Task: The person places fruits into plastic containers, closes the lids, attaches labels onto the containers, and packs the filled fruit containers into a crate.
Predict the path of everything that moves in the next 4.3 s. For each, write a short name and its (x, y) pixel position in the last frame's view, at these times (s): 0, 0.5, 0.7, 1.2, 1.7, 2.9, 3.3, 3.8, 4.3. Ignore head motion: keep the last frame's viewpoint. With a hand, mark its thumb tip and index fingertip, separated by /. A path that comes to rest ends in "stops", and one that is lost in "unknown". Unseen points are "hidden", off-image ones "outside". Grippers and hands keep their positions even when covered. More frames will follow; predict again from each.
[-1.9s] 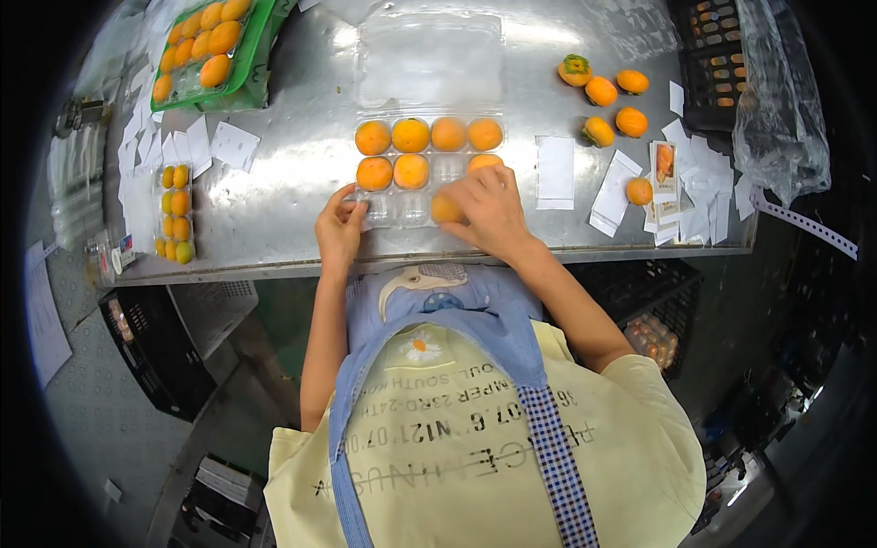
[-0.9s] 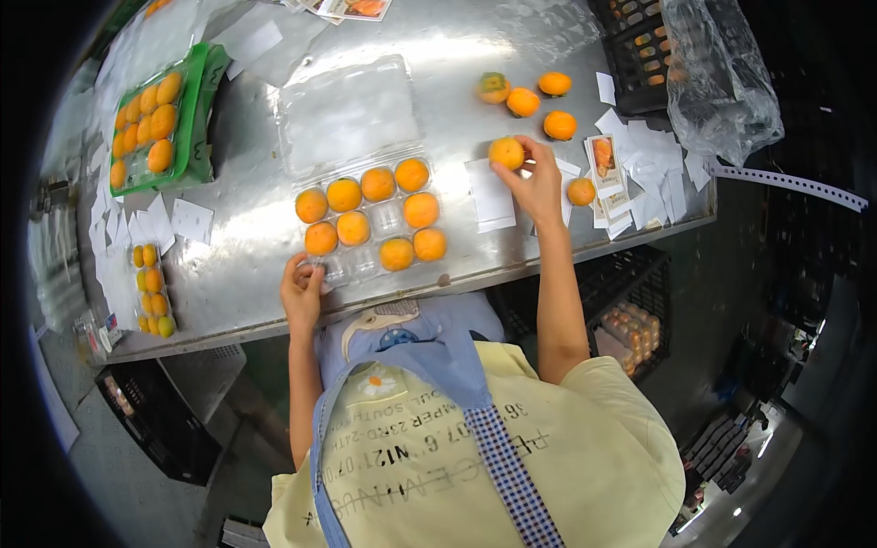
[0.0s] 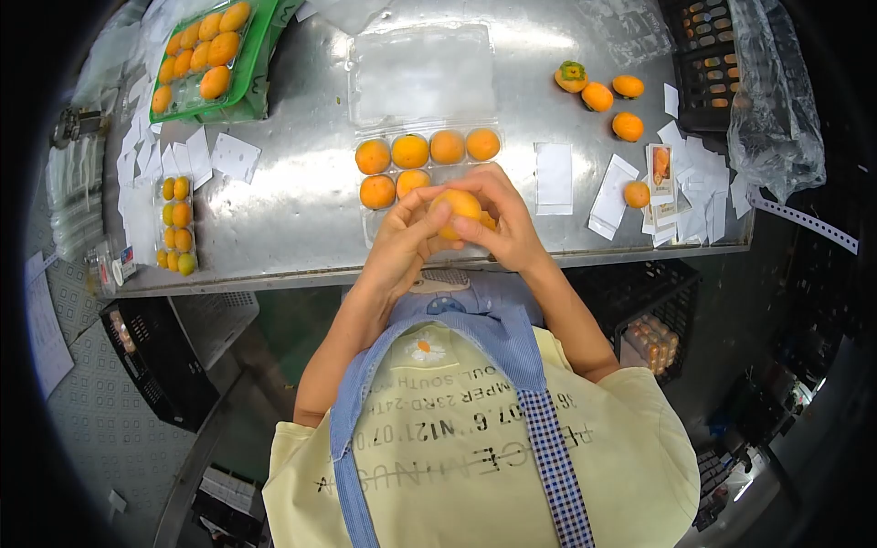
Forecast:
left hand: (443, 202)/(454, 189) (429, 193)/(449, 191) (416, 189)/(446, 189) (444, 213)/(440, 196) (434, 205)/(438, 199) (399, 204)/(402, 194) (370, 206)/(370, 197) (369, 216)/(358, 201) (349, 232)/(340, 217)
right hand: (457, 219)/(456, 189) (459, 210)/(454, 182) (462, 216)/(461, 176) (468, 227)/(464, 184) (471, 242)/(455, 190) (652, 144)/(661, 135) (626, 156)/(632, 145) (414, 172)/(405, 141) (364, 175)/(357, 145)

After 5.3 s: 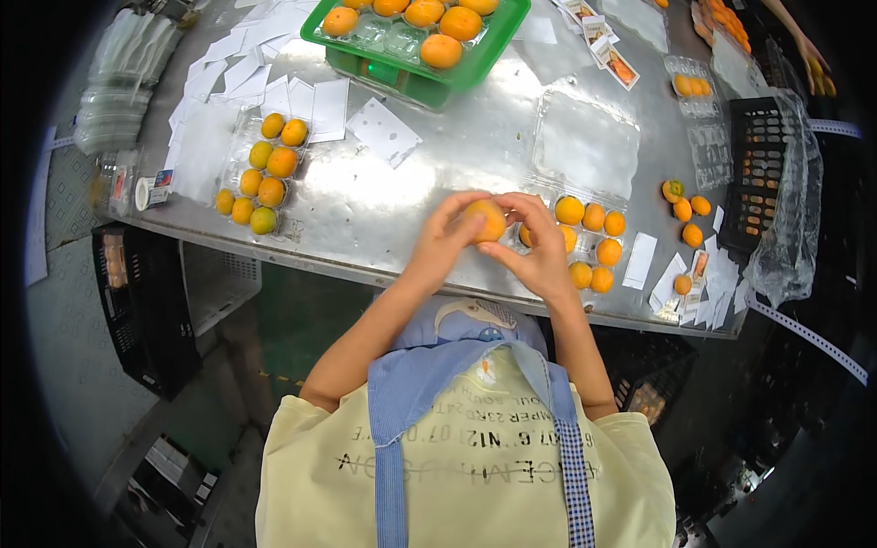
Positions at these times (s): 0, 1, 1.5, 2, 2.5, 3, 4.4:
orange persimmon: (484, 221) (541, 205) (545, 197) stops
orange persimmon: (614, 223) (614, 223) (615, 223) (633, 231) (585, 250) (564, 244) (383, 11)
left hand: (479, 212)/(485, 194) (502, 264)/(497, 244) (508, 249)/(508, 246) (544, 248)/(541, 227) (586, 278)/(594, 239) (561, 241)/(563, 231) (324, 221)/(322, 216)
right hand: (490, 242)/(506, 194) (544, 217)/(563, 196) (622, 232)/(631, 216) (636, 247)/(645, 219) (615, 276)/(627, 245) (597, 241)/(596, 228) (358, 29)/(386, 4)

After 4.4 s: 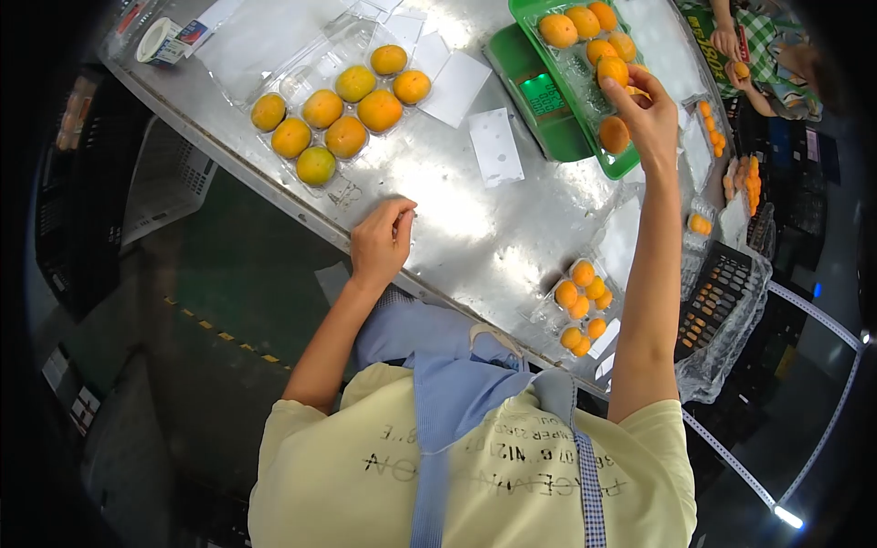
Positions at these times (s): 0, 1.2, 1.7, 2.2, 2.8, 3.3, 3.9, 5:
orange persimmon: (612, 71) (577, 63) stops
pale orange persimmon: (603, 297) (603, 297) (603, 297) (603, 297) (614, 325) (592, 317) (588, 306) (598, 322)
left hand: (410, 212)/(411, 207) (413, 216)/(415, 210) (417, 217)/(418, 209) (436, 223)/(439, 217) (591, 321)/(597, 302) (614, 304)/(606, 318) (601, 304)/(606, 311) (599, 342)/(619, 319)
right hand: (607, 81)/(623, 71) (663, 223)/(666, 218) (632, 285)/(634, 281) (617, 322)/(628, 313) (614, 340)/(637, 319) (624, 323)/(615, 312) (625, 326)/(623, 308) (614, 332)/(618, 321)

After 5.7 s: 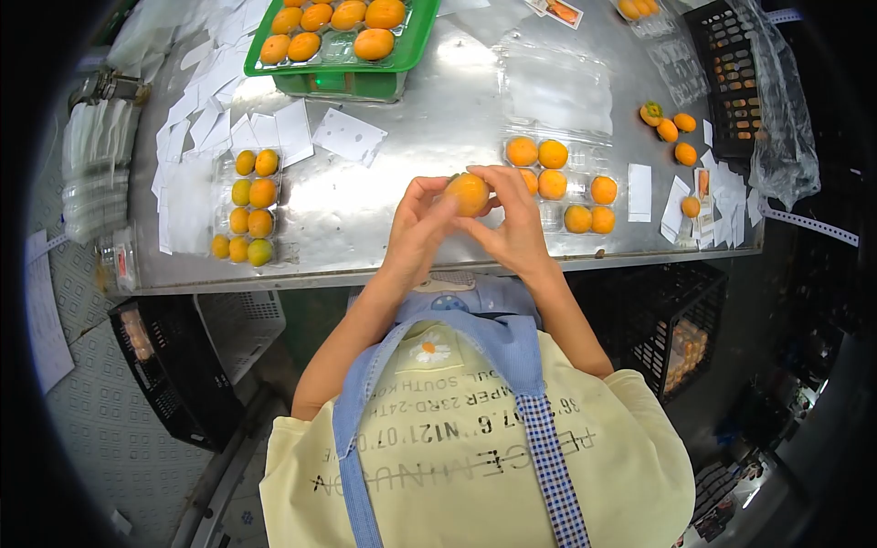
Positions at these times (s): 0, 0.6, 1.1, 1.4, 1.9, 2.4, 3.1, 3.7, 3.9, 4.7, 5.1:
pale orange persimmon: (466, 195) (442, 203) (526, 181) (633, 161) hidden hidden hidden hidden hidden hidden hidden
orange persimmon: (603, 189) (603, 189) (603, 189) (603, 189) (603, 189) (603, 189) (610, 190) (836, 153) (818, 147) hidden hidden
left hand: (455, 202)/(446, 182) (419, 187)/(417, 196) (411, 194)/(420, 203) (406, 188)/(405, 212) (430, 187)/(435, 199) (449, 204)/(451, 205) (441, 207)/(444, 207) (449, 209)/(451, 210) (441, 204)/(443, 205) (443, 213)/(445, 213) (436, 208)/(438, 210)
right hand: (460, 219)/(471, 171) (441, 228)/(443, 176) (530, 191)/(535, 169) (660, 161)/(646, 151) (734, 133)/(732, 123) (625, 209)/(633, 196) (607, 201)/(620, 179) (819, 153)/(815, 146) (751, 134)/(756, 126) (579, 217)/(592, 190) (554, 199)/(565, 172)

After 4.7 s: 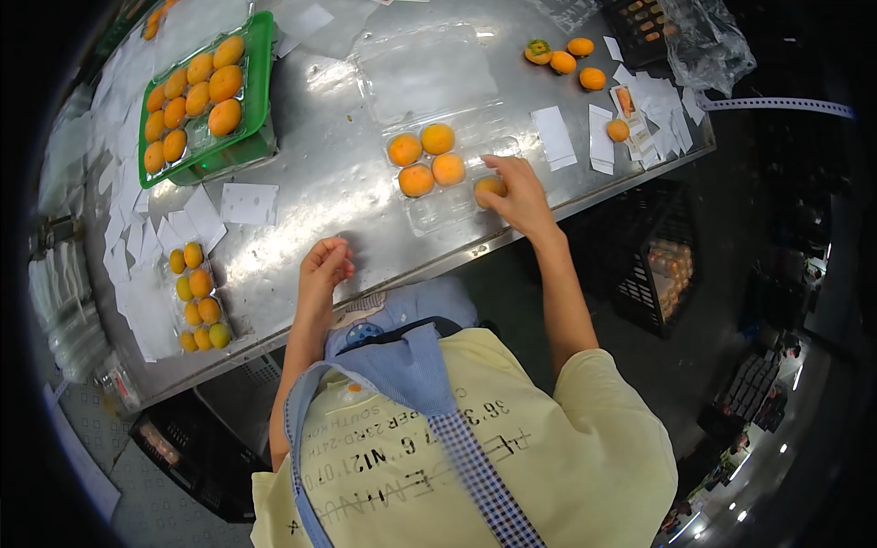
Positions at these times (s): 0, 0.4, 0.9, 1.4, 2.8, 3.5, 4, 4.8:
orange persimmon: (448, 169) (447, 169) (470, 161) (461, 168) hidden hidden hidden hidden
orange persimmon: (518, 182) (518, 182) (518, 182) (518, 182) (518, 182) (529, 175) (451, 158) (189, 139)
right hand: (482, 193)/(487, 160) (450, 185)/(450, 154) (474, 161)/(469, 146) (471, 164)/(455, 140) (610, 73)/(606, 58) (529, 188)/(538, 162) (455, 173)/(451, 149) (181, 170)/(170, 127)

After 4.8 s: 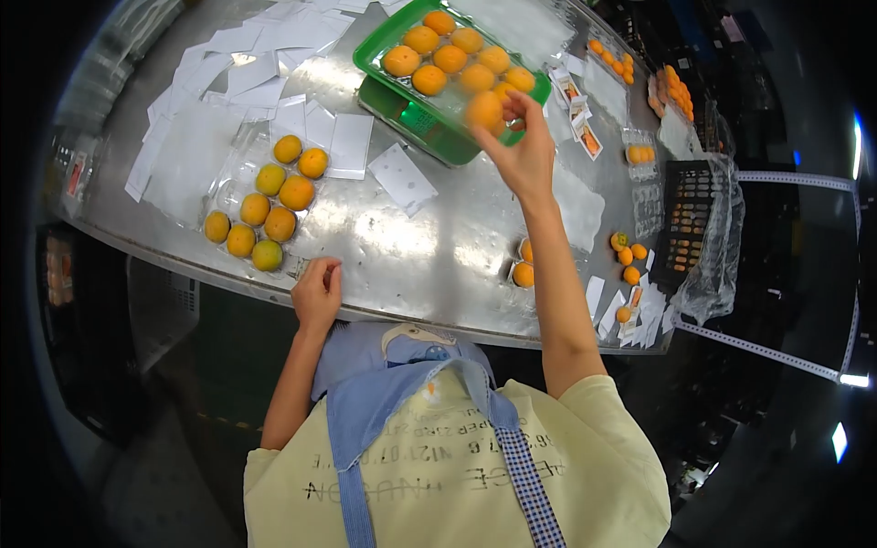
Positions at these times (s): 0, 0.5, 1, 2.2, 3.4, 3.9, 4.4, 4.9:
orange persimmon: (429, 79) (429, 79) (429, 79) (429, 79) (419, 90) (453, 151) (441, 295) (442, 297)
orange persimmon: (485, 114) (459, 100) (460, 101) (460, 101) (450, 110) (493, 173) (469, 305) (468, 306)
clear plastic clamshell of persimmons: (462, 68) (462, 68) (462, 68) (462, 68) (459, 75) (499, 120) (478, 270) (478, 275)
left hand: (336, 267)/(334, 264) (334, 263)/(332, 261) (335, 266)/(334, 263) (330, 265)/(329, 268) (407, 26)/(399, 34) (419, 60)/(415, 68) (422, 232)/(416, 235) (431, 239)/(425, 243)
right hand: (477, 130)/(509, 100) (456, 113)/(473, 85) (521, 150)/(528, 139) (511, 168)/(510, 160) (525, 100)/(527, 97) (578, 151)/(581, 142) (533, 281)/(538, 271) (527, 287)/(534, 278)

